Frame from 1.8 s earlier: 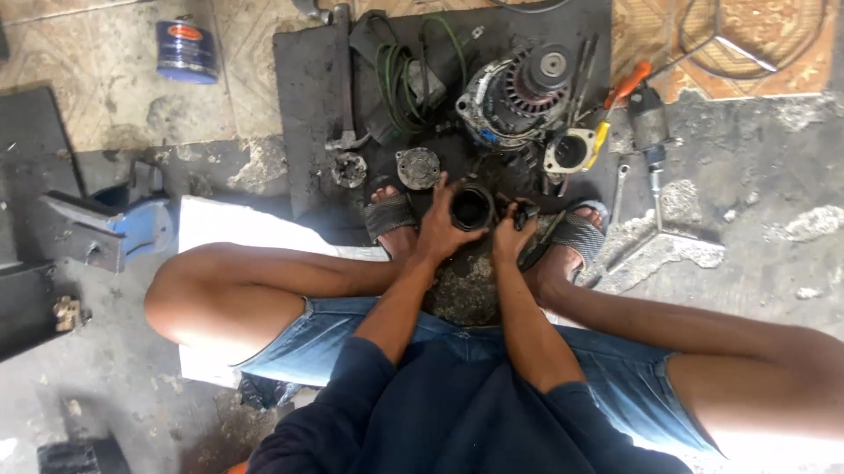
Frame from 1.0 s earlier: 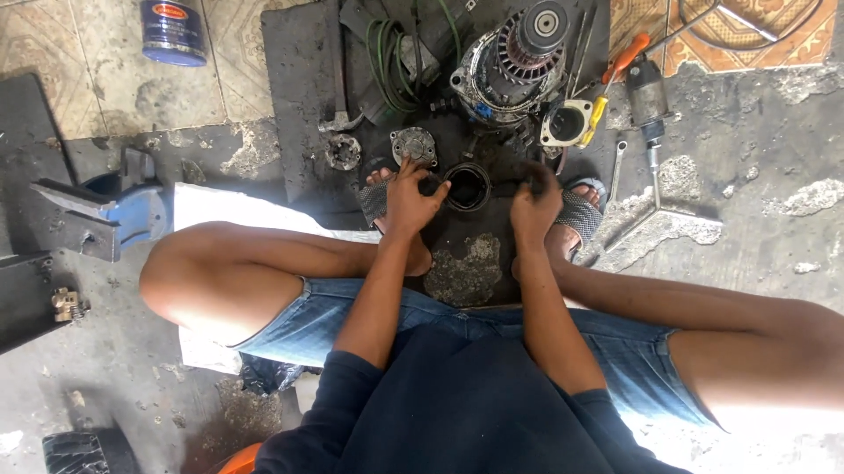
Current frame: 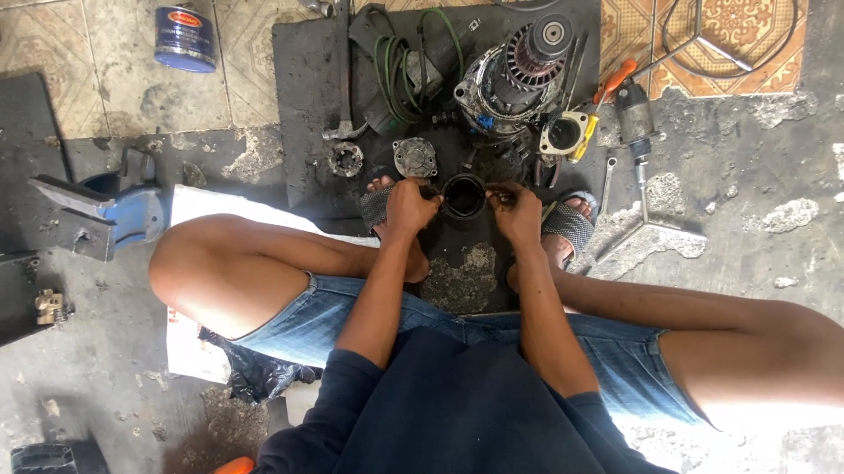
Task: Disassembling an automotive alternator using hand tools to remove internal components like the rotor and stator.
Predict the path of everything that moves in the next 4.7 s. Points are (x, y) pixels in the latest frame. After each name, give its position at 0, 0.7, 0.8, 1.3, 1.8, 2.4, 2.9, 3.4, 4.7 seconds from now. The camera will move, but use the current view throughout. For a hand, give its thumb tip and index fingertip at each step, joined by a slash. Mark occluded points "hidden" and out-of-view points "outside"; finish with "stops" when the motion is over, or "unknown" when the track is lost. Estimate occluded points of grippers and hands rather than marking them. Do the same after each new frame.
small black-handled screwdriver: (502, 196) (501, 196) (501, 196) (500, 197) (494, 194) (492, 191) (490, 188) (490, 184) (520, 201)
left hand: (440, 196)/(424, 192) (440, 190)/(421, 182) (442, 186)/(421, 180) (448, 180)/(423, 176) (450, 180)/(425, 177) (448, 175)/(431, 173) (450, 172)/(431, 168) (455, 168)/(436, 164) (455, 148)/(440, 145)
right hand: (488, 193)/(493, 187) (488, 195)/(491, 192) (487, 195)/(490, 192) (486, 193)/(490, 190) (482, 190)/(488, 188) (478, 187)/(484, 185) (477, 185)/(484, 182) (476, 182)/(483, 179) (567, 179)/(559, 184)

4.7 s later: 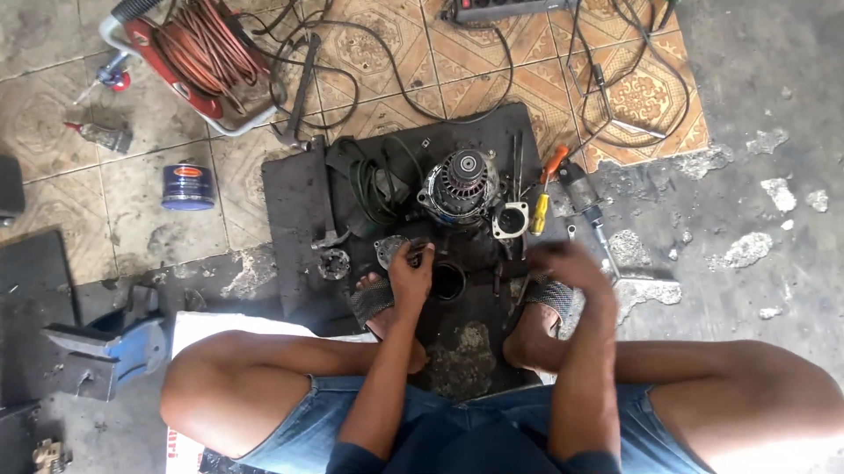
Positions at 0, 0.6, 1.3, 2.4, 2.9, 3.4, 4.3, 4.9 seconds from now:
orange-handled pliers: (554, 165) (554, 166) (585, 73) hidden hidden hidden hidden hidden
rotor with copper commutator: (463, 176) (463, 176) (463, 176) (463, 176) (463, 176) (463, 176) (467, 189) (473, 191)
left hand: (430, 243)/(417, 241) (426, 244)/(420, 244) (441, 251)/(422, 243) (442, 229)/(435, 224) (450, 227)/(444, 223) (447, 233)/(443, 225) (443, 226)/(420, 190) (356, 223)/(329, 179)
right hand: (532, 257)/(527, 261) (555, 168)/(554, 174) (592, 93)/(585, 100) unknown

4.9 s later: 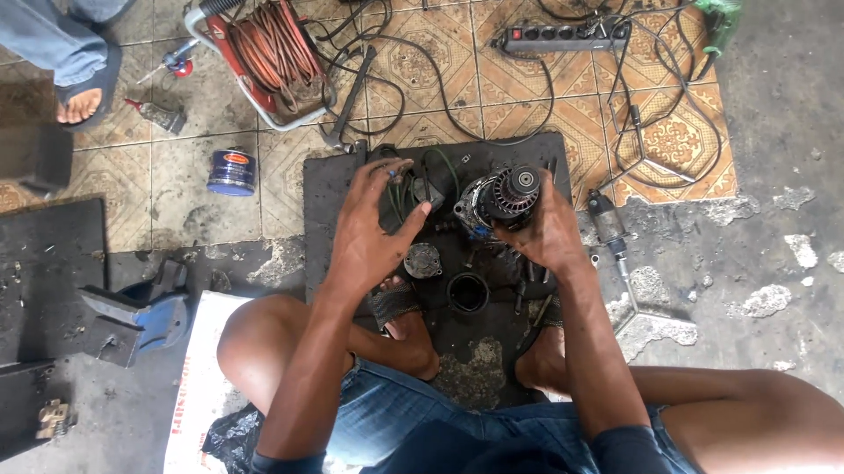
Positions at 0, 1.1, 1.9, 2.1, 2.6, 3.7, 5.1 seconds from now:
rotor with copper commutator: (514, 195) (531, 188) (542, 237) (535, 246) (553, 280) (491, 232) (511, 225)
left hand: (424, 200)/(406, 159) (437, 213)/(424, 176) (442, 219)/(432, 183) (445, 218)/(434, 184) (445, 222)/(433, 188) (471, 253)/(465, 227) (461, 233)/(454, 216)
right hand: (494, 231)/(527, 173) (502, 216)/(544, 156) (513, 301)/(516, 225) (510, 318)/(500, 225) (541, 355)/(521, 267) (466, 285)/(484, 219) (488, 276)/(501, 225)

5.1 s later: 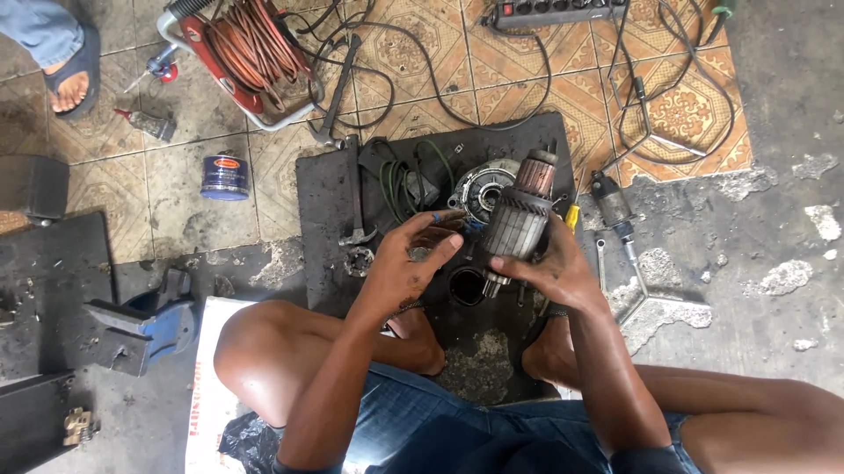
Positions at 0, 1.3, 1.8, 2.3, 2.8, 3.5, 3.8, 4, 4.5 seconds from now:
rotor with copper commutator: (520, 219) (609, 141) (528, 145) (520, 137) stops
left hand: (463, 236)/(456, 214) (444, 233)/(425, 191) (442, 234)/(429, 189) (454, 233)/(443, 187) (466, 232)/(453, 192) (454, 241)/(442, 206) stops
right hand: (497, 274)/(509, 216) (566, 149)/(590, 151) (511, 160)/(544, 157) (576, 154)/(585, 147) (568, 251)/(582, 222) (521, 252)/(521, 230) (497, 254)/(495, 231) (496, 254)/(492, 230) (507, 250)/(506, 211)

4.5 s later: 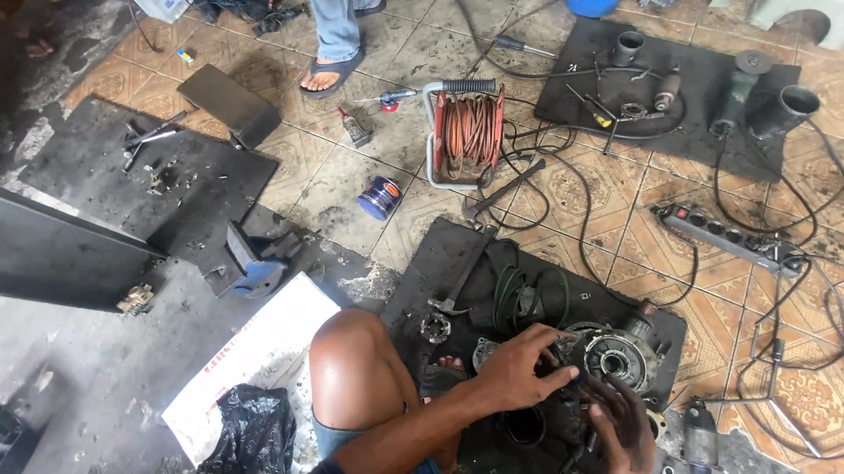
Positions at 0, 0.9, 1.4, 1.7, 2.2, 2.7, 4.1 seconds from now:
rotor with copper commutator: (640, 325) (640, 325) (640, 325) (640, 325) (640, 325) (640, 325) (625, 346)
left hand: (571, 375)/(570, 338) (571, 373)/(568, 337) (569, 372)/(564, 334) (571, 371)/(572, 336) (572, 365)/(567, 340) (575, 365)/(570, 366) (547, 362)/(542, 336)
right hand: (595, 416)/(610, 382) (606, 412)/(615, 382) (605, 416)/(617, 384) (604, 418)/(615, 384) (635, 430)/(647, 396) (706, 444)/(711, 436) (609, 342)/(640, 359)

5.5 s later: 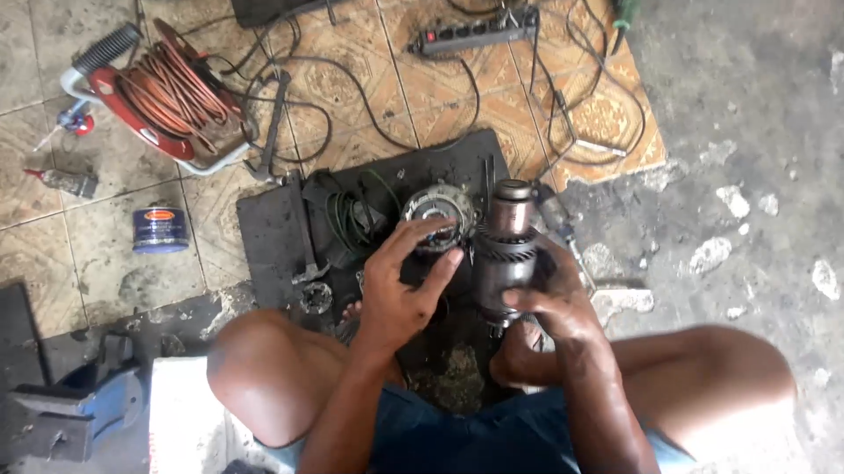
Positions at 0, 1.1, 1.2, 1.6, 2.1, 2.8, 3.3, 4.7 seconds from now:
left hand: (459, 249)/(454, 219) (452, 248)/(447, 222) (453, 247)/(446, 221) (454, 248)/(449, 223) (448, 242)/(445, 222) (419, 230)/(419, 210) (421, 232)/(419, 210) (433, 236)/(433, 214)
right hand: (506, 303)/(502, 248) (479, 307)/(492, 242) (476, 308)/(493, 243) (479, 302)/(497, 242) (481, 300)/(496, 241) (488, 290)/(496, 234) (483, 297)/(494, 242) (477, 293)/(493, 247)

